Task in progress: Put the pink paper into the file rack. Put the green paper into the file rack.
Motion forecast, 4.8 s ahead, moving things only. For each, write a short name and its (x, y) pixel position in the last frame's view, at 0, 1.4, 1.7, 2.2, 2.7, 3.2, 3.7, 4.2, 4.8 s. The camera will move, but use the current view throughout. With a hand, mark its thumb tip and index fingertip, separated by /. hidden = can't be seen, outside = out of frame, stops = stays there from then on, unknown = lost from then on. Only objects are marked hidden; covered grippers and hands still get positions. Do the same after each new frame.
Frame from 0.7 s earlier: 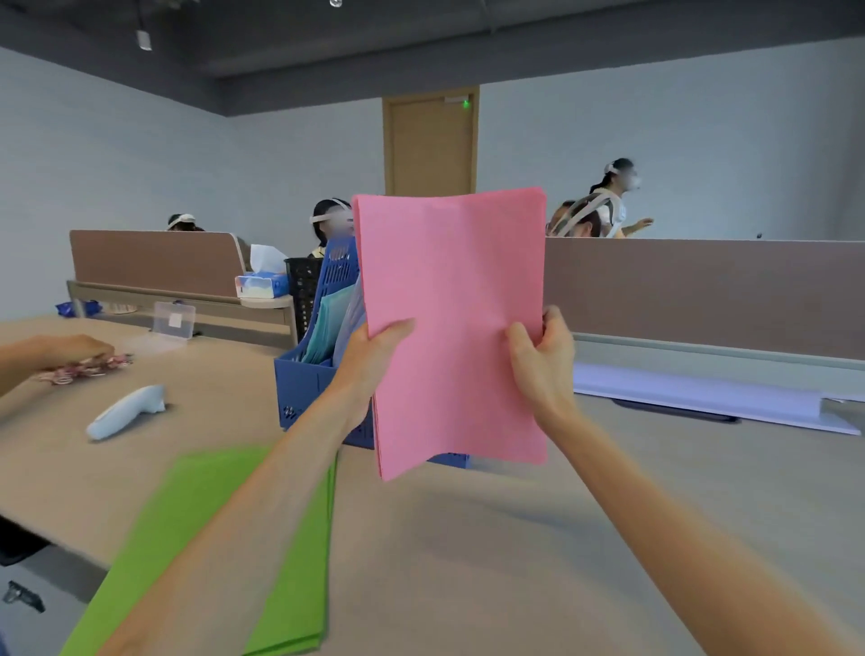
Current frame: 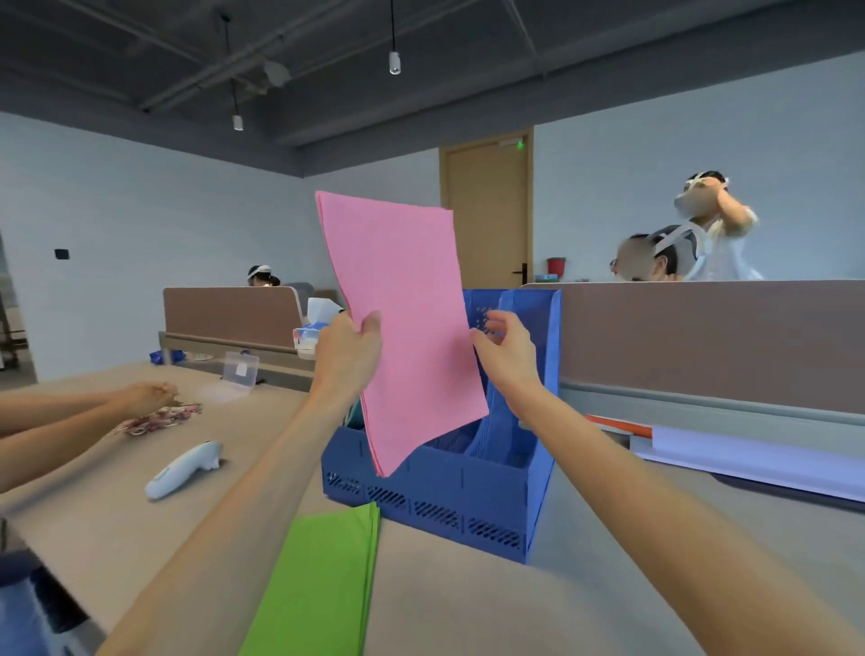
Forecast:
stack of pink paper: (408, 325) (476, 335) (465, 365) (462, 366) (463, 399) (463, 399) (463, 399) (463, 399) hidden
stack of green paper: (314, 588) (314, 588) (314, 588) (314, 588) (314, 588) outside outside outside outside
left hand: (371, 310)/(372, 334) (459, 342)/(456, 342) (459, 379)/(455, 378) (466, 399)/(454, 383) (418, 420)/(406, 396) (219, 635)/(213, 602) outside (200, 601)/(210, 546) (381, 506)/(351, 462)
right hand: (475, 331)/(488, 313) (554, 390)/(541, 384) (550, 398)/(538, 394) (550, 403)/(531, 398) (487, 423)/(470, 415) (327, 616)/(335, 586) outside/(325, 626) (344, 616)/(366, 575) (575, 492)/(580, 464)

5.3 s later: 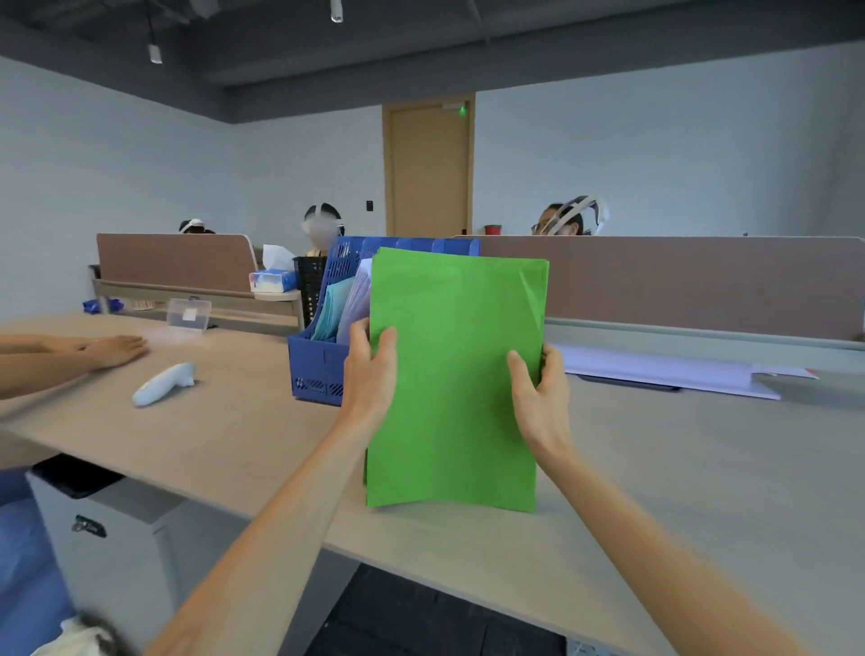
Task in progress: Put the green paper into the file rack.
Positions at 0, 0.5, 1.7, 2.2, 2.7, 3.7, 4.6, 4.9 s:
stack of green paper: (454, 379) (455, 384) (436, 326) (410, 255) (410, 265) (418, 261) (462, 274) (455, 285)
left hand: (391, 327)/(388, 324) (373, 293)/(379, 303) (397, 321)/(395, 302) (383, 252)/(385, 251) (382, 251)/(389, 247) (391, 247)/(390, 253) (444, 277)/(445, 269) (434, 289)/(433, 281)
right hand: (515, 352)/(521, 352) (525, 318)/(519, 331) (487, 325)/(485, 317) (454, 253)/(451, 244) (436, 270)/(450, 251) (455, 287)/(448, 283) (500, 303)/(484, 303) (498, 307)/(482, 308)

